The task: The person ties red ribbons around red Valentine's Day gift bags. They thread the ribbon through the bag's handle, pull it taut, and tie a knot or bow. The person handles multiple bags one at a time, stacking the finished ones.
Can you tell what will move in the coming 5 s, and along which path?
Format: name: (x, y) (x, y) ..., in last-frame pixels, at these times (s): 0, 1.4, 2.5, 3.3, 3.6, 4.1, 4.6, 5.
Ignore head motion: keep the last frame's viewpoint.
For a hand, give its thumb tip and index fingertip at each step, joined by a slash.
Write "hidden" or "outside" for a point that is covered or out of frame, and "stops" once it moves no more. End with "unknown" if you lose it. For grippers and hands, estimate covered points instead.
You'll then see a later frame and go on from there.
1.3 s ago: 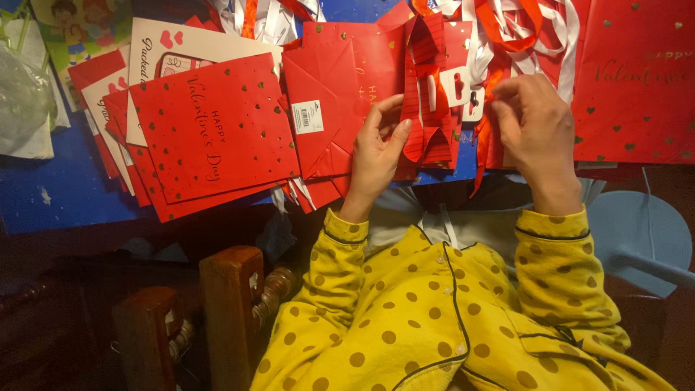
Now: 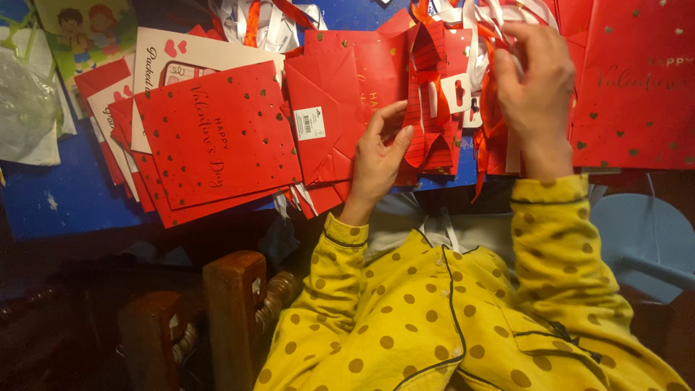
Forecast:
red Valentine's gift bag with barcode sticker: (369, 106) (341, 70) (325, 76) (338, 87) (336, 90) (338, 90) (338, 87) (339, 93)
red satin ribbon: (488, 109) (442, 92) (389, 121) (410, 135) (398, 128) (400, 128) (403, 122) (408, 120)
left hand: (410, 130)/(407, 104) (425, 104)/(423, 102) (377, 128)/(385, 103) (383, 120)/(371, 85) (384, 125)/(381, 92) (392, 128)/(391, 96) (399, 130)/(396, 96) (397, 128)/(396, 107)
right hand: (507, 50)/(507, 35) (475, 84)/(458, 72) (408, 120)/(403, 101) (417, 102)/(406, 98) (409, 111)/(407, 105) (412, 115)/(415, 113) stops

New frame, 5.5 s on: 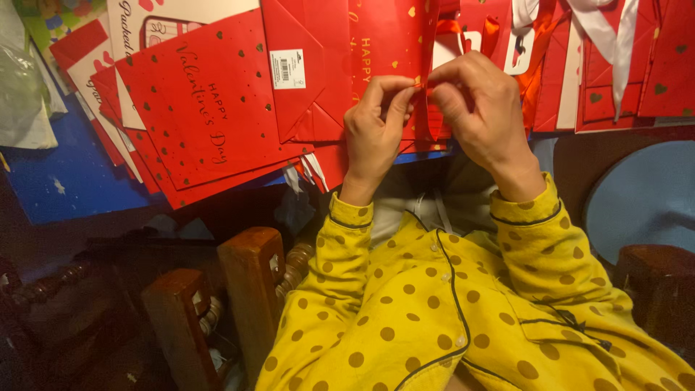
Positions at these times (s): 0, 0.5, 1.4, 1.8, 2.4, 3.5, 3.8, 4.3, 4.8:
red Valentine's gift bag with barcode sticker: (353, 67) (358, 61) (357, 54) (357, 55) (356, 56) (358, 57) (359, 57) stops
red satin ribbon: (424, 89) (412, 87) (405, 80) (401, 81) (388, 63) (375, 74) (375, 36) stops
left hand: (411, 88)/(409, 82) (406, 88)/(383, 46) (405, 91)/(388, 53) (419, 89)/(402, 50) (414, 93)/(386, 44) (385, 79)/(367, 58) (412, 87)/(389, 55) (428, 82)/(409, 90) (426, 80)/(410, 90)
right hand: (436, 84)/(438, 81) (454, 68)/(442, 78) (435, 83)/(444, 81) (432, 89)/(447, 88) (433, 87)/(444, 86) (437, 90)/(442, 83) stops

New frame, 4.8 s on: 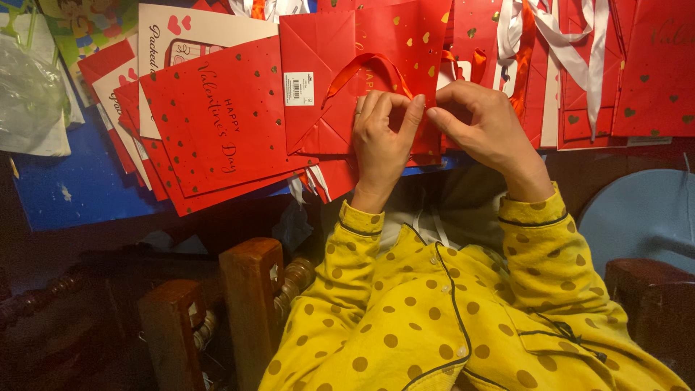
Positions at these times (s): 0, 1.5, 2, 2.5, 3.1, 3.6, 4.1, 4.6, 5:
red satin ribbon: (376, 59) (376, 71) (378, 62) (378, 70) (364, 100) (362, 96) (355, 109) (367, 116) (392, 127)
left hand: (422, 99)/(407, 109) (407, 104)/(399, 110) (416, 90)/(404, 91) (410, 100)/(403, 108) (358, 102)/(364, 91) (360, 97)/(357, 88) (295, 103)/(295, 86) (289, 99)/(283, 82) (349, 96)/(354, 78)
right hand: (433, 113)/(432, 104) (435, 117)/(440, 114) (436, 107)/(435, 108) (446, 111)/(441, 114) (438, 112)/(426, 116) (441, 109)/(430, 111) (443, 103)/(431, 99) (446, 93)/(437, 98) (440, 91)/(431, 86)

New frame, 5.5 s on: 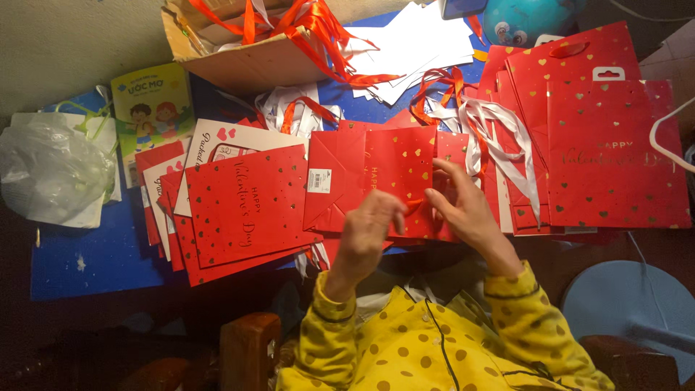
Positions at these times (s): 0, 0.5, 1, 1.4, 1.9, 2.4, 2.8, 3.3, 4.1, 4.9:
red satin ribbon: (400, 212) (415, 225) (412, 212) (408, 231) (419, 241) (402, 210) (396, 215) (394, 215) (392, 217) (397, 208)
left hand: (387, 201)/(399, 206) (416, 225)/(434, 215) (423, 217)/(418, 216) (426, 215)/(423, 213) (427, 229)/(434, 219) (410, 170)/(414, 165) (399, 161)/(402, 172) (407, 166)/(405, 174) (408, 164)/(409, 175) (416, 171)/(417, 180)
right hand: (430, 192)/(432, 168) (428, 224)/(413, 213) (438, 219)/(429, 213) (436, 221)/(433, 212) (453, 198)/(447, 187) (438, 182)/(441, 155) (438, 180)/(439, 157) (429, 173)/(429, 159) (426, 177)/(427, 156) (434, 166)/(434, 162)

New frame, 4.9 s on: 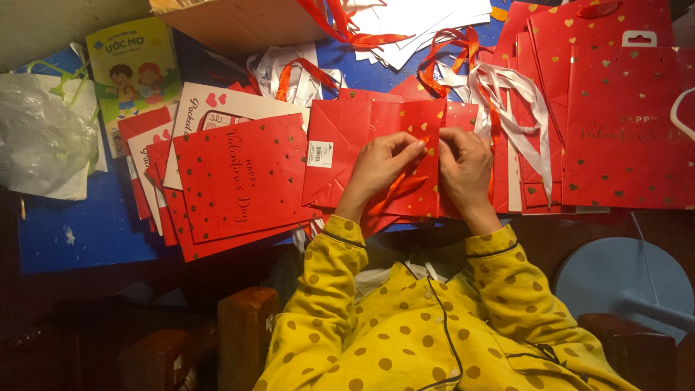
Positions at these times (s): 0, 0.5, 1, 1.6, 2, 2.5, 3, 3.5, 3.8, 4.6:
red satin ribbon: (400, 182) (414, 167) (410, 173) (413, 170) (411, 170) (412, 170) (411, 170) (408, 168) (408, 167) (396, 151)
left hand: (422, 144)/(422, 153) (419, 143)/(422, 153) (418, 145)/(422, 151) (419, 145)/(423, 150) (418, 143)/(420, 149) (417, 143)/(419, 148) (416, 141)/(422, 147) (415, 137)/(421, 148) (416, 140)/(423, 149) (389, 120)/(399, 125)
right hand: (441, 138)/(441, 134) (473, 126)/(475, 117) (443, 137)/(444, 130) (461, 129)/(461, 127) (446, 137)/(449, 123) (450, 135)/(454, 135) (458, 131)/(452, 129) (465, 129)/(467, 117) (448, 140)/(453, 121) (455, 132)/(455, 133)

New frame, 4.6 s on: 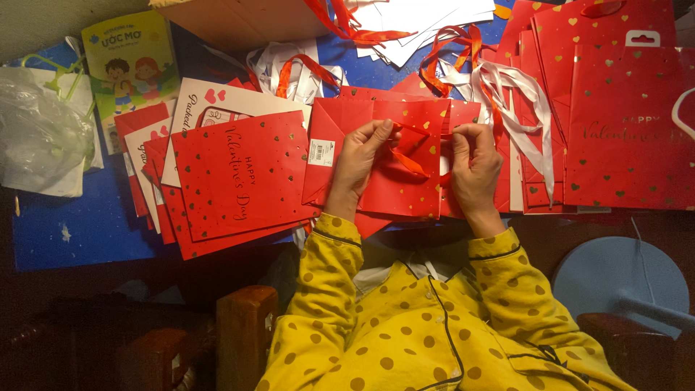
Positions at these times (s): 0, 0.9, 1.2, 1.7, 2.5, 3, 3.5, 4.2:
red satin ribbon: (397, 150) (413, 131) (406, 130) (410, 131) (407, 147) (408, 161) (418, 156) (406, 147)
left hand: (391, 118)/(400, 123) (401, 117)/(416, 108) (386, 113)/(402, 102) (428, 159)/(415, 149) (431, 179)/(412, 183) (425, 184)/(427, 177) (419, 182)/(425, 172) (402, 146)/(407, 141)

